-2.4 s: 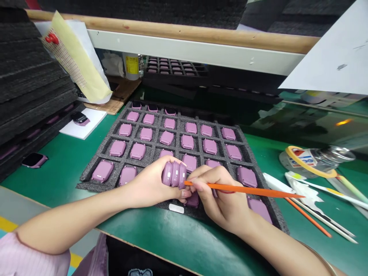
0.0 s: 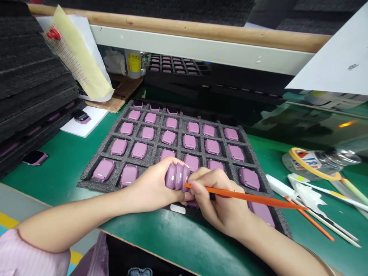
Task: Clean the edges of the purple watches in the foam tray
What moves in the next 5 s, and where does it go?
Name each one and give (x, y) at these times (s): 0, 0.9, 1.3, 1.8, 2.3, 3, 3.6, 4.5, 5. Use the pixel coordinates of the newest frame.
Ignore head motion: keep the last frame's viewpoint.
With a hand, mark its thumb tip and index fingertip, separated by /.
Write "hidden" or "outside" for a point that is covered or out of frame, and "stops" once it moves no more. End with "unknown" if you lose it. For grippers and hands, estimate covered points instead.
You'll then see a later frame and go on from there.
orange plastic stick: (246, 197) (250, 200) (249, 191) (244, 187) (241, 187) (242, 196) (266, 187) (294, 216) (294, 216)
small white brush: (281, 186) (281, 186) (281, 186) (281, 186) (281, 186) (281, 186) (281, 186) (276, 178) (209, 188)
right hand: (191, 184)/(195, 195) (191, 185)/(199, 195) (196, 184)/(202, 193) (196, 182)/(197, 190) (195, 182)/(197, 190) (188, 184)/(198, 198) (223, 179)/(218, 188) (270, 176)/(270, 178) (208, 185)/(201, 182)

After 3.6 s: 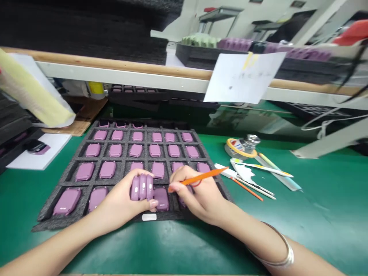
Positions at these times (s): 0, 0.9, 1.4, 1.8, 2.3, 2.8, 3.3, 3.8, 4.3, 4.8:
orange plastic stick: (197, 179) (233, 194) stops
small white brush: (227, 171) (224, 167) (166, 191) (148, 198) (149, 186) (149, 188) (147, 191) (147, 190) (148, 187) (234, 164)
left hand: (158, 202)/(152, 178) (159, 204)/(153, 180) (160, 207)/(153, 182) (162, 207)/(151, 182) (162, 207)/(151, 183) (162, 209)/(152, 185) (161, 207)/(152, 185) (161, 211)/(152, 186) (161, 208)/(151, 185) (158, 205)/(153, 179)
right hand: (170, 180)/(173, 189) (219, 167)/(220, 168) (164, 188)/(158, 188) (154, 193)/(150, 196) (155, 190)/(151, 191) (155, 189)/(151, 192) (154, 192)/(149, 195) (153, 192)/(148, 195) (155, 186)/(152, 188) (223, 160)/(236, 162)

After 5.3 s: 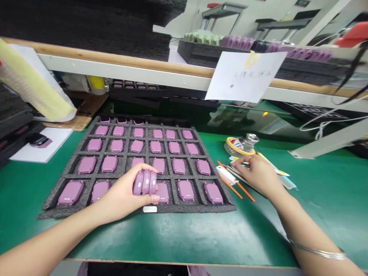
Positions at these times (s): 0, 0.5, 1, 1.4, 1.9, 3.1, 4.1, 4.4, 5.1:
white wiping cloth: (244, 169) (151, 196) (153, 196) (156, 191) (155, 187) (156, 165) (181, 164) (232, 183) (232, 183)
left hand: (160, 198)/(155, 174) (161, 201)/(154, 176) (161, 201)/(153, 178) (160, 202)/(155, 178) (161, 201)/(153, 177) (161, 204)/(156, 178) (159, 205)/(157, 178) (162, 203)/(158, 177) (164, 195)/(155, 164)
right hand: (234, 161)/(240, 166) (150, 194)/(149, 196) (152, 186)/(150, 187) (156, 184)/(153, 186) (155, 181)/(153, 184) (158, 165)/(158, 169) (180, 154)/(180, 158) (221, 146)/(235, 152) (137, 194)/(137, 147)

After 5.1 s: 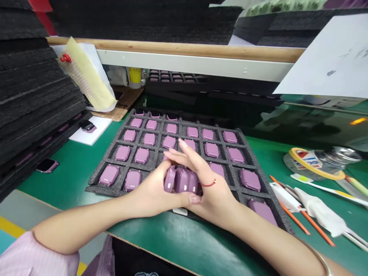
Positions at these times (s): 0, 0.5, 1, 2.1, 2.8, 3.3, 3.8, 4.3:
stack of purple watches: (181, 180) (188, 185) (189, 186) (183, 185) (182, 190) (182, 193) (184, 182) (179, 183)
left hand: (204, 200)/(191, 163) (182, 162)/(195, 166) (199, 185)/(198, 188) (205, 206)/(203, 185) (194, 204)/(200, 182) (202, 209)/(207, 191) (205, 211)/(201, 181) (203, 205)/(196, 181)
right hand: (170, 190)/(181, 141) (170, 195)/(184, 141) (170, 195)/(189, 139) (169, 194)/(175, 149) (198, 160)/(170, 156) (170, 209)/(173, 150) (171, 199)/(180, 146) (168, 205)/(176, 150)

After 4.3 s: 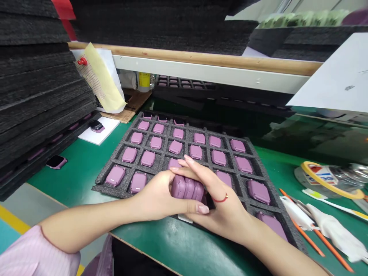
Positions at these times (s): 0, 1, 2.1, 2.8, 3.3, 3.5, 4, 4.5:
stack of purple watches: (187, 189) (183, 182) (180, 188) (178, 188) (173, 188) (172, 188) (173, 182) (175, 181)
single purple watch: hidden (194, 183) (190, 188) (189, 188) (191, 189) (190, 188) (194, 188) (197, 189)
left hand: (211, 213)/(204, 188) (202, 178)/(204, 181) (184, 163)/(205, 187) (185, 164)/(193, 191) (186, 162)/(188, 182) (192, 163)/(198, 192) (210, 216)/(204, 184) (207, 211)/(206, 184)
right hand: (174, 211)/(187, 155) (188, 207)/(201, 189) (223, 164)/(227, 162) (205, 211)/(185, 207) (184, 204)/(190, 171) (185, 200)/(187, 170) (195, 195)/(192, 171) (196, 196)/(193, 174)

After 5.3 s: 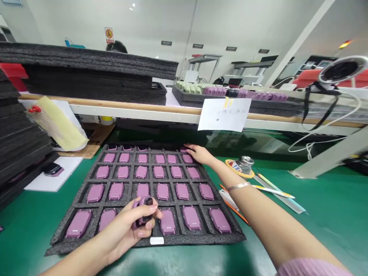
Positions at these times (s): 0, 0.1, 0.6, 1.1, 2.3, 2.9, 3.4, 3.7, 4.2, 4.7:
stack of purple watches: (144, 211) (145, 211) (146, 211) (146, 210) (149, 212) stops
left hand: (158, 205)/(155, 204) (160, 207)/(156, 206) (159, 200)/(160, 207) (156, 196)/(162, 202) (146, 185)/(167, 198) (147, 186)/(168, 200) (151, 188)/(170, 204) (150, 187)/(169, 204) (150, 187)/(169, 201) (150, 187)/(161, 209)
right hand: (182, 150)/(182, 145) (184, 152)/(184, 147) (237, 198)/(237, 207) (292, 197)/(277, 188) (174, 173)/(170, 171) (166, 182)/(164, 182) (162, 186)/(159, 186) (166, 182)/(165, 183) (168, 175)/(168, 177) (161, 198)/(162, 190)

